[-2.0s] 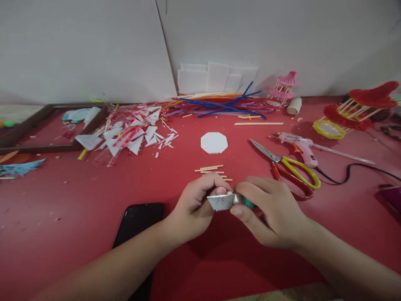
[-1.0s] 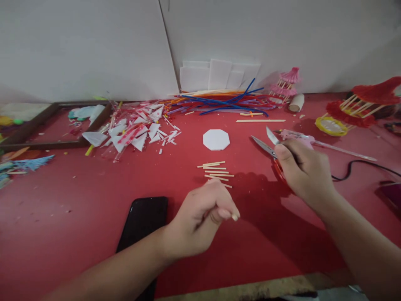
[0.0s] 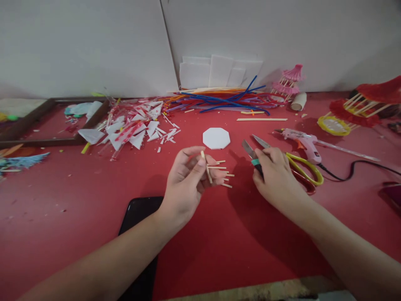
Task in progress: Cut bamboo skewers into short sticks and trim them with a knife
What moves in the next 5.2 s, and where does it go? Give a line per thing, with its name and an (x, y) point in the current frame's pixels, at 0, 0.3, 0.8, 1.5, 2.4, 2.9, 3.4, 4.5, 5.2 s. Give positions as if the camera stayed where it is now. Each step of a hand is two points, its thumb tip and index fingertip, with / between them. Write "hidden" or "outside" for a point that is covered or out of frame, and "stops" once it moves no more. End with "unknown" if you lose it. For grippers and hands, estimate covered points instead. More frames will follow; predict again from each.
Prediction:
short bamboo stick: (206, 166) (199, 160) (212, 166) (229, 181) (231, 184) (231, 184) (230, 183) (231, 194) (234, 198)
short bamboo stick: (226, 185) (226, 185) (226, 172) (247, 163) (238, 184) (235, 184) (234, 185) (233, 194) (237, 199)
left hand: (209, 159)/(203, 153) (199, 155)/(196, 147) (214, 162)/(212, 157) (226, 183)/(231, 181) (221, 187)/(230, 189) (223, 185)/(230, 187) (224, 186)/(230, 187) (238, 187)/(231, 192) (242, 186)/(231, 190)
right hand: (257, 170)/(253, 153) (233, 183)/(231, 182) (239, 173)/(231, 166) (245, 168)/(241, 166) (237, 188)/(234, 190) (234, 189)/(235, 192) (234, 188)/(234, 191) (234, 197)/(233, 204) (236, 202)/(237, 205)

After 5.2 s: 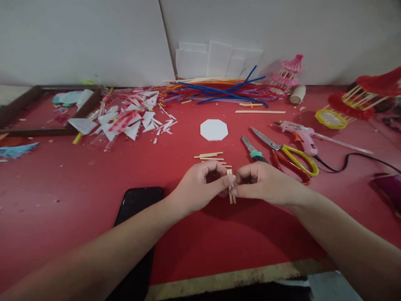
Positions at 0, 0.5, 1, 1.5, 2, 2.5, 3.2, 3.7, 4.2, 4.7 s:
green and black utility knife: (258, 157) (258, 157) (260, 160) (264, 150) (246, 181) (247, 180) (247, 181) (248, 181) (249, 187) (277, 153)
short bamboo stick: (230, 187) (226, 195) stops
short bamboo stick: (233, 187) (236, 153) (229, 172) (219, 161) (226, 171) (230, 173) (231, 177) (231, 176) (230, 185) (216, 170)
left hand: (238, 176)/(227, 181) (221, 173)/(219, 162) (220, 175)/(229, 177) (219, 164)/(225, 173) (227, 178)/(227, 186) (228, 185)/(233, 190) (230, 186)/(235, 193) (235, 188)/(234, 195) (230, 193)/(226, 202) (219, 179)/(221, 193)
right hand: (232, 192)/(232, 195) (243, 159)/(234, 156) (242, 166)/(250, 157) (257, 155)/(263, 156) (233, 195)/(251, 188) (232, 191)/(253, 188) (232, 193)/(251, 188) (231, 194)/(251, 189) (233, 205)/(254, 195) (270, 154)/(273, 155)

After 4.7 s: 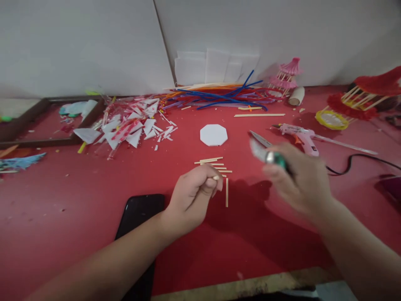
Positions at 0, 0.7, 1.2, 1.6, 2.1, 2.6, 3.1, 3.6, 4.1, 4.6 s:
green and black utility knife: (276, 160) (246, 191) (246, 191) (247, 190) (247, 191) (249, 195) (267, 160) (247, 191) (248, 193) (270, 153)
short bamboo stick: (216, 178) (228, 182) (229, 182) (228, 182) (229, 183) (227, 190) (229, 185) (228, 183) (229, 185) (234, 206)
left hand: (219, 188)/(222, 201) (221, 189)/(233, 189) (227, 189)/(234, 189) (223, 187)/(233, 189) (223, 190)/(233, 192) (225, 190)/(227, 199) (222, 186)/(228, 193) (222, 190)/(232, 196) (223, 191)/(228, 198) (234, 200)/(232, 215)
right hand: (269, 160)/(273, 160) (231, 199)/(238, 194) (233, 199)/(238, 194) (234, 197)/(238, 192) (234, 199)/(240, 195) (234, 206)/(243, 202) (262, 165)/(265, 169) (233, 200)/(242, 198) (234, 202)/(246, 201) (260, 161)/(264, 168)

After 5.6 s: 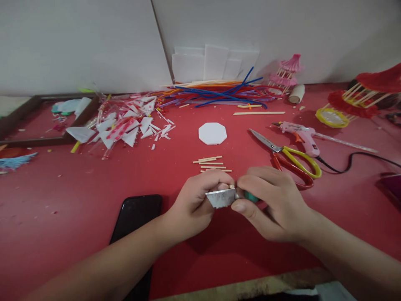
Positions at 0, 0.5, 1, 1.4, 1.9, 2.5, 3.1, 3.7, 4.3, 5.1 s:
green and black utility knife: (247, 196) (247, 196) (248, 198) (276, 154) (264, 156) (255, 187) (264, 194) (242, 189) (246, 188) (246, 189)
short bamboo stick: (231, 186) (232, 187) (229, 191) (223, 188) (218, 178) (219, 175) (238, 185) (229, 179) stops
left hand: (228, 193)/(232, 200) (229, 193)/(232, 200) (227, 194)/(224, 205) (226, 189)/(229, 206) (223, 171)/(225, 170) (222, 169)/(210, 169) (235, 188)/(237, 185) (227, 190)/(235, 190) (222, 187)/(232, 185) (227, 188)/(233, 187)
right hand: (232, 206)/(244, 203) (233, 207)/(245, 203) (233, 210)/(245, 206) (265, 157)/(268, 164) (255, 161)/(257, 162) (232, 201)/(241, 183) (246, 194)/(245, 190) (229, 197)/(235, 191) (233, 196)/(236, 189) (232, 196)/(238, 192)

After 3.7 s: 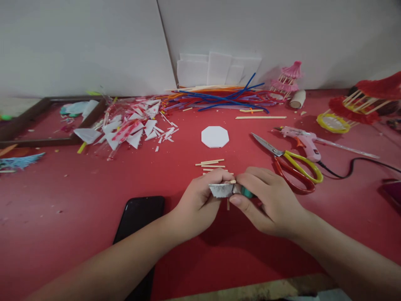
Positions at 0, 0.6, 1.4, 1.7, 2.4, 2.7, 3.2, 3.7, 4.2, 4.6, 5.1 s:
green and black utility knife: (244, 191) (248, 191) (248, 192) (249, 193) (252, 189) (268, 164) (249, 193) stops
left hand: (229, 193)/(238, 193) (224, 190)/(235, 188) (229, 191)/(235, 190) (230, 190)/(233, 197) (230, 187)/(231, 195) (226, 182)/(231, 191) (226, 188)/(235, 187) (229, 182)/(231, 186) (235, 187)/(232, 189) stops
right hand: (232, 199)/(237, 194) (236, 198)/(239, 192) (235, 199)/(240, 195) (235, 201)/(244, 201) (244, 186)/(255, 189) (261, 168)/(266, 174) (234, 201)/(239, 200) stops

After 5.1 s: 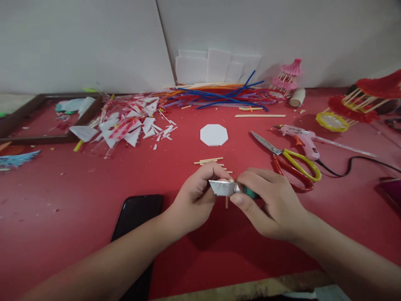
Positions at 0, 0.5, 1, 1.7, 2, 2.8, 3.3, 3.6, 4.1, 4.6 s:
green and black utility knife: (246, 191) (248, 194) (248, 192) (274, 148) (259, 157) (242, 155) stops
short bamboo stick: (227, 201) (227, 201) (227, 201) (227, 201) (227, 201) (227, 201) (231, 189) (231, 192) (233, 196) (234, 197)
short bamboo stick: (230, 181) (229, 185) (228, 181) (226, 181) (222, 170) (212, 170) (227, 188) (228, 191) (230, 196) (231, 197)
left hand: (233, 183)/(231, 186) (235, 190)/(230, 197) (230, 183)/(231, 185) (225, 182)/(228, 189) (221, 171)/(231, 168) (215, 160)/(213, 161) (235, 181)/(226, 172) (235, 183)/(225, 167) (237, 189)/(226, 168) (237, 191)/(226, 171)
right hand: (232, 198)/(238, 200) (235, 194)/(247, 197) (233, 198)/(240, 198) (262, 153)/(266, 156) (251, 162)/(251, 141) (226, 212)/(227, 182) (230, 212)/(231, 173) (230, 220)/(228, 174) (233, 222)/(226, 175) (234, 221)/(230, 177)

